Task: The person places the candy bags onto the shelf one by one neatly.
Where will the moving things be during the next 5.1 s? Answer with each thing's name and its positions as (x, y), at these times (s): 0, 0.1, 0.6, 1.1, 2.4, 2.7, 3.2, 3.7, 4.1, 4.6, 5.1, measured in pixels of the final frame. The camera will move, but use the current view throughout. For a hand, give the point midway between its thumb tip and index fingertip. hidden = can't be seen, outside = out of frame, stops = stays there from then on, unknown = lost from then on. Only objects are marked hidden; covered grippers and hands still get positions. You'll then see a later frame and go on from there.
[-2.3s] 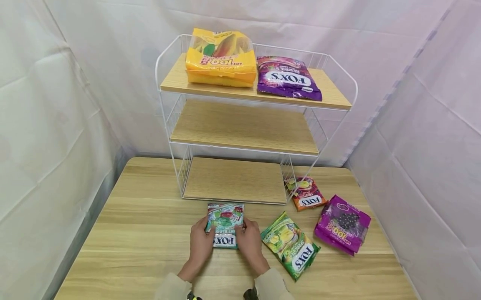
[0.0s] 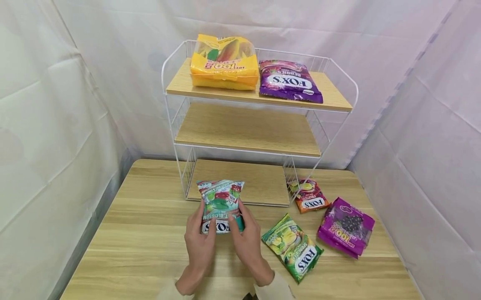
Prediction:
teal Fox's Mint Blossom candy bag: (221, 207) (220, 204) (213, 191) (209, 178) (208, 152) (209, 146) stops
left hand: (208, 212) (206, 209) (197, 197) (194, 183) (191, 153) (192, 147) (191, 142) (200, 145) (197, 143) (199, 143) (203, 160)
right hand: (234, 208) (232, 206) (225, 194) (223, 181) (221, 155) (221, 151) (218, 149) (218, 154) (216, 158) (214, 165) (214, 161)

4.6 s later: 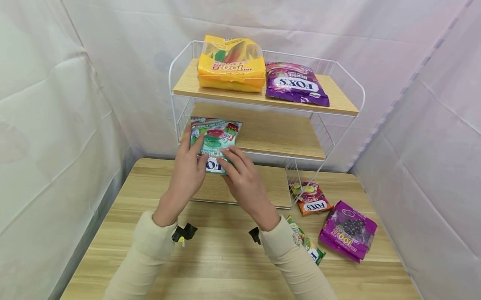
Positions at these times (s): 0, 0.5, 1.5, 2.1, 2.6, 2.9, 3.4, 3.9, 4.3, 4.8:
teal Fox's Mint Blossom candy bag: (215, 145) (214, 144) (216, 136) (216, 133) (215, 133) (215, 132) (217, 128) (217, 127) stops
left hand: (204, 143) (209, 161) (209, 145) (211, 145) (208, 155) (210, 155) (211, 149) stops
right hand: (219, 166) (219, 162) (221, 149) (223, 150) (225, 158) (224, 159) (224, 154) (224, 151) stops

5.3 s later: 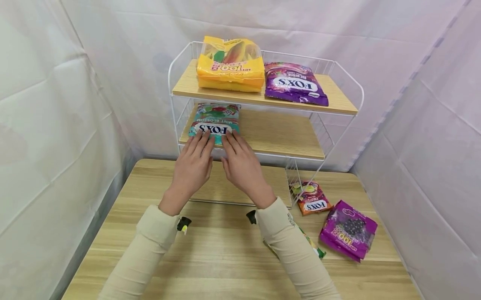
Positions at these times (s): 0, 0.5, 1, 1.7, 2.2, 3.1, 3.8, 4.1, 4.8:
green Fox's Spring Tea candy bag: (307, 244) (307, 244) (307, 244) (307, 244) (307, 244) (293, 248) (291, 246) (291, 245) (281, 242)
left hand: (210, 147) (212, 153) (218, 174) (232, 211) (244, 229) (262, 252) (278, 262) (276, 263) (266, 262)

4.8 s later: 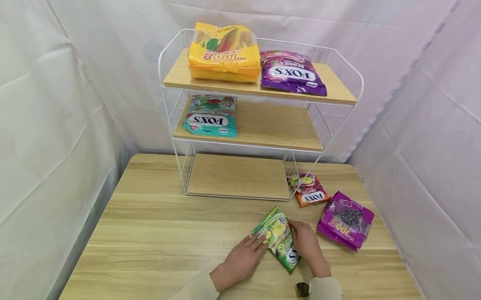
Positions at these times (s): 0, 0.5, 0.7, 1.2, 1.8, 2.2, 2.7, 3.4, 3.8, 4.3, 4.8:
green Fox's Spring Tea candy bag: (279, 239) (270, 237) (265, 236) (252, 235) (248, 236) (246, 237) stops
left hand: (264, 255) (254, 252) (250, 253) (237, 249) (232, 243) (231, 236) (230, 230) (222, 233) (221, 234) (223, 235) (225, 234)
right hand: (291, 226) (280, 224) (276, 224) (263, 222) (260, 225) (258, 233) (254, 239) (259, 240) (261, 240) (258, 238) (257, 237)

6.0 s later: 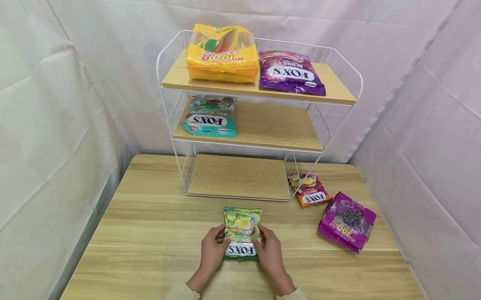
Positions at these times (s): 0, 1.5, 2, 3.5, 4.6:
green Fox's Spring Tea candy bag: (241, 233) (245, 217) (248, 205) (261, 169) (268, 151)
left hand: (227, 233) (230, 217) (232, 205) (241, 169) (246, 147)
right hand: (256, 234) (259, 220) (262, 209) (279, 175) (289, 156)

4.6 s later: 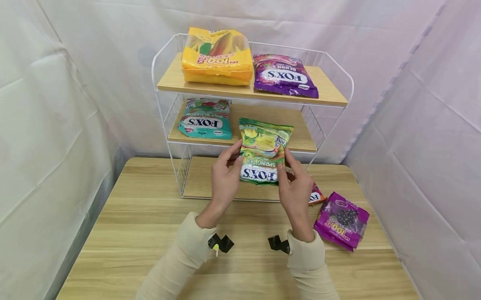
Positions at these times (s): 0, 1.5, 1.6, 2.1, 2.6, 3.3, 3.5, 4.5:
green Fox's Spring Tea candy bag: (263, 152) (264, 139) (264, 139) (262, 141) (259, 142) (260, 142) (260, 142) (261, 133)
left hand: (242, 148) (245, 134) (245, 134) (244, 136) (253, 150) (258, 165) (257, 163) (257, 150)
right hand: (284, 157) (285, 142) (285, 142) (284, 143) (281, 143) (277, 154) (271, 163) (268, 153)

